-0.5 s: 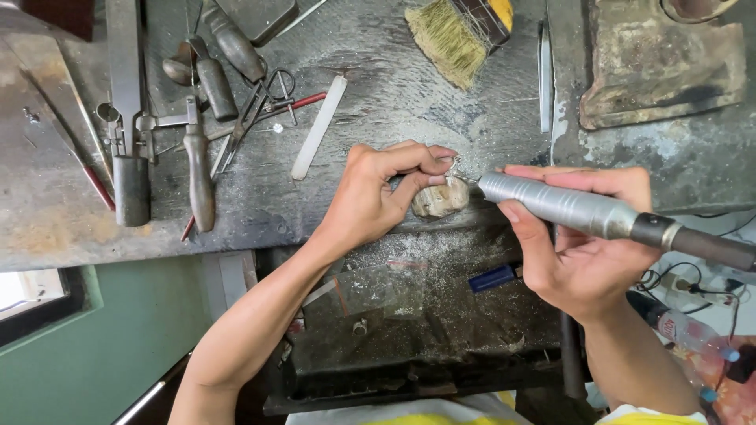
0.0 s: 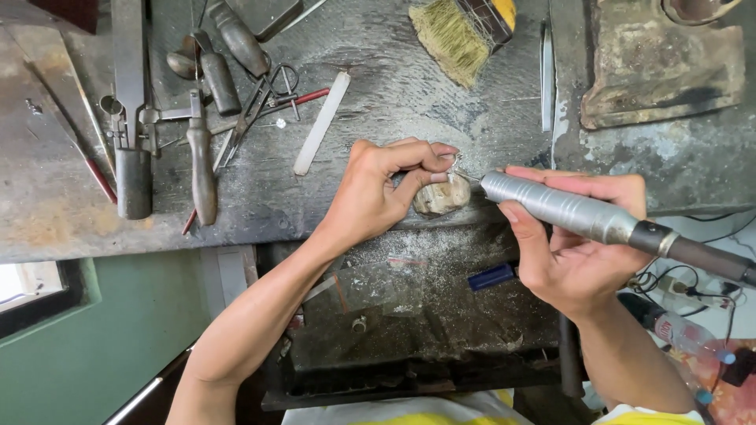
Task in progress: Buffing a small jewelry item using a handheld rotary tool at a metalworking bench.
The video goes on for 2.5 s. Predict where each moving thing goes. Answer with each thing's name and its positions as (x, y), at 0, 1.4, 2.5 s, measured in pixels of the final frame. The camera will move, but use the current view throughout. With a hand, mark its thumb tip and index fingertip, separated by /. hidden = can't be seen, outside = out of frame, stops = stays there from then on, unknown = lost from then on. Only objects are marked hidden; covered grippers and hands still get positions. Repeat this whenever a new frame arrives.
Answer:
silver rotary tool handpiece: (573, 210) (583, 226) (570, 216)
left hand: (437, 170)/(442, 177) (447, 174)/(453, 157) (436, 171)/(440, 181)
right hand: (506, 200)/(557, 186) (527, 212)/(587, 207) (497, 204)/(553, 188)

